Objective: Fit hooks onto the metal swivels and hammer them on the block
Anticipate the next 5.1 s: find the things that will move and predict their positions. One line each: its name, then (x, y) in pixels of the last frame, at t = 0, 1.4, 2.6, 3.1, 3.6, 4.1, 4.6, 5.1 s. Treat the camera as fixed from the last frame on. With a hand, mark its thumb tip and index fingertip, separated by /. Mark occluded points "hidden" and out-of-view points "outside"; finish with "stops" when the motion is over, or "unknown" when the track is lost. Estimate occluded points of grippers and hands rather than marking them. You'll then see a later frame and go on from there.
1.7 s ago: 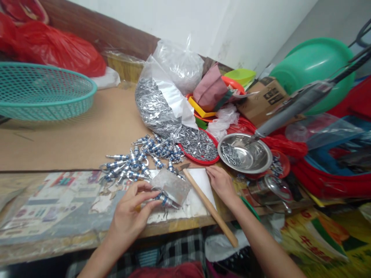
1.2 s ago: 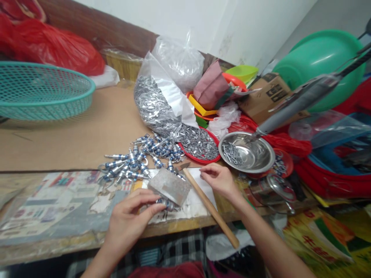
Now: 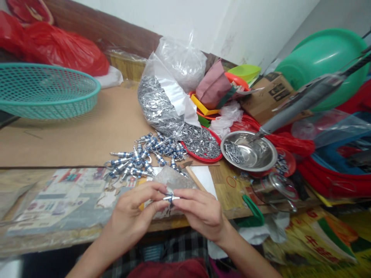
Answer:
wooden-handled hammer: (202, 188) (202, 188) (202, 188) (209, 194) (208, 200) (203, 187) stops
blue-banded metal swivel with hook: (169, 198) (172, 198) (170, 197) (172, 198) (171, 198) (173, 198) (171, 191) (169, 190)
left hand: (164, 201)/(168, 204) (170, 194)/(157, 177) (168, 195)/(153, 180) (169, 194)/(153, 180) (169, 193)/(153, 179) (168, 197)/(169, 197) (167, 192)/(169, 191) (172, 195)/(169, 177)
right hand: (182, 206)/(169, 206) (205, 154)/(200, 147) (187, 195)/(172, 190) (204, 206)/(202, 185) (216, 214)/(203, 197) (199, 170)/(194, 169) (203, 146)/(200, 146) (174, 190)/(172, 192)

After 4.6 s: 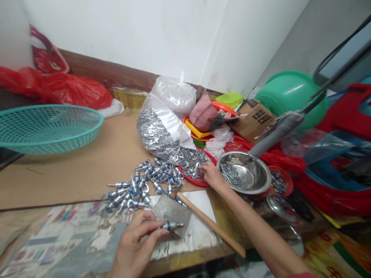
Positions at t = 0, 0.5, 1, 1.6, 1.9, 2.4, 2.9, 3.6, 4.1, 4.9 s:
wooden-handled hammer: (204, 217) (204, 217) (204, 217) (204, 217) (204, 217) (204, 217) (204, 217) (204, 217) (202, 219) (180, 207)
blue-banded metal swivel with hook: (169, 226) (167, 226) (171, 232) (167, 233) (166, 231) stops
left hand: (165, 228)/(166, 226) (170, 231)/(166, 211) (167, 226)/(169, 230) (170, 238)/(170, 224) (169, 232)/(159, 211) (171, 232)/(157, 210) (170, 233)/(158, 210) (171, 235)/(158, 210) (171, 234)/(158, 209) (170, 236)/(156, 222)
right hand: (200, 170)/(197, 169) (171, 226)/(169, 229) (184, 244)/(172, 243) (173, 247)/(169, 243) (202, 177)/(198, 176) (203, 169)/(203, 168) (201, 176)/(197, 176) (176, 225)/(174, 230) (182, 209)/(175, 206) (172, 220)/(178, 214)

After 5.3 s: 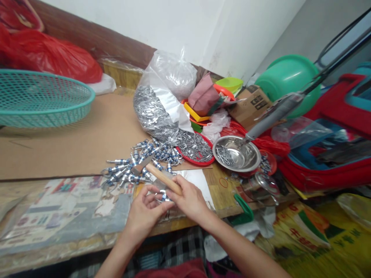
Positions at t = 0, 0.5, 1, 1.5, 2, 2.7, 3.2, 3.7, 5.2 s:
wooden-handled hammer: (173, 186) (175, 183) (173, 183) (172, 183) (207, 198) (210, 207) (207, 190) (209, 187) (209, 187)
blue-banded metal swivel with hook: (163, 196) (166, 199) (165, 197) (176, 198) (184, 201) (187, 204) (111, 204) (22, 204) (22, 204)
left hand: (173, 202)/(158, 192) (173, 202)/(158, 192) (172, 202)/(158, 192) (172, 199)/(159, 189) (174, 199)/(159, 182) (173, 199)/(158, 182) unknown
right hand: (169, 193)/(170, 188) (173, 192)/(174, 185) (169, 193)/(169, 184) (169, 192)/(169, 183) (204, 204)/(197, 192) (208, 218)/(194, 200) (202, 187)/(197, 181) (194, 156)/(194, 154) (189, 138)/(191, 135)

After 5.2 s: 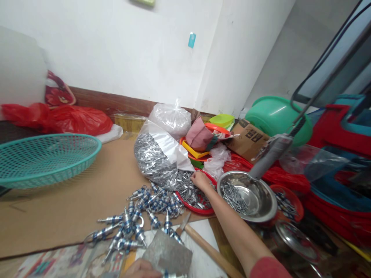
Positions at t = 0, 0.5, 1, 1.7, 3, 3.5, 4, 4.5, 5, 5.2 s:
right hand: (191, 178)/(193, 174) (218, 189)/(215, 183) (197, 189)/(197, 186) outside (199, 203)/(198, 203) (205, 197)/(201, 196) (198, 201)/(197, 201) (198, 199)/(199, 194) (198, 194)/(197, 192) (187, 217)/(184, 214)

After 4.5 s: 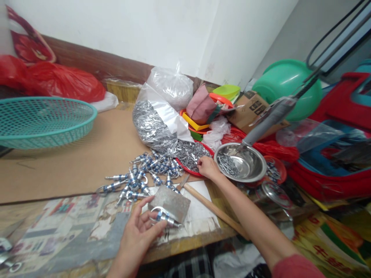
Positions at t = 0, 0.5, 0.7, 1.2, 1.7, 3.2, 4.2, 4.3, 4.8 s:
blue-banded metal swivel with hook: (165, 218) (164, 218) (165, 219) (164, 218) (162, 219) (167, 218) (171, 224) (170, 224) (165, 223)
left hand: (166, 216)/(152, 198) (166, 216)/(153, 198) (166, 217)/(153, 197) (165, 217)/(153, 198) (165, 218)/(153, 198) (166, 219)/(165, 214) (166, 222)/(164, 208) (166, 223)/(162, 206) (165, 227)/(168, 215)
right hand: (195, 165)/(196, 161) (195, 161)/(195, 159) (185, 177)/(182, 175) (172, 215)/(166, 218) (157, 212)/(154, 211) (198, 203)/(194, 190) (195, 162)/(194, 165) (190, 168)/(189, 171) (173, 217)/(166, 221)

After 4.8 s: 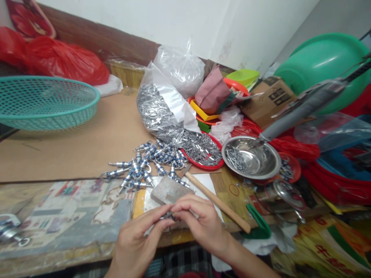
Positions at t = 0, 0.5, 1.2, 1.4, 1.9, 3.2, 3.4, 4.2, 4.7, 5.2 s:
wooden-handled hammer: (213, 198) (213, 198) (213, 198) (213, 198) (213, 198) (213, 198) (213, 198) (214, 206) (211, 215) (209, 195)
blue-banded metal swivel with hook: (169, 215) (171, 221) (169, 225) (167, 227) (170, 213) (168, 212) (166, 211) (170, 211) (170, 212) (172, 214)
left hand: (169, 219)/(172, 207) (170, 224)/(173, 210) (165, 215)/(169, 219) (162, 216)/(165, 220) (170, 210)/(159, 189) (168, 211)/(156, 187) (168, 211)/(156, 187) (168, 211)/(155, 186) (170, 209)/(155, 185) (167, 216)/(163, 215)
right hand: (178, 210)/(171, 214) (182, 216)/(177, 225) (185, 233)/(170, 231) (180, 228)/(170, 227) (209, 162)/(204, 161) (166, 207)/(163, 209) (160, 202)/(157, 201) (216, 220)/(206, 202) (218, 228)/(202, 213) (203, 186)/(199, 180)

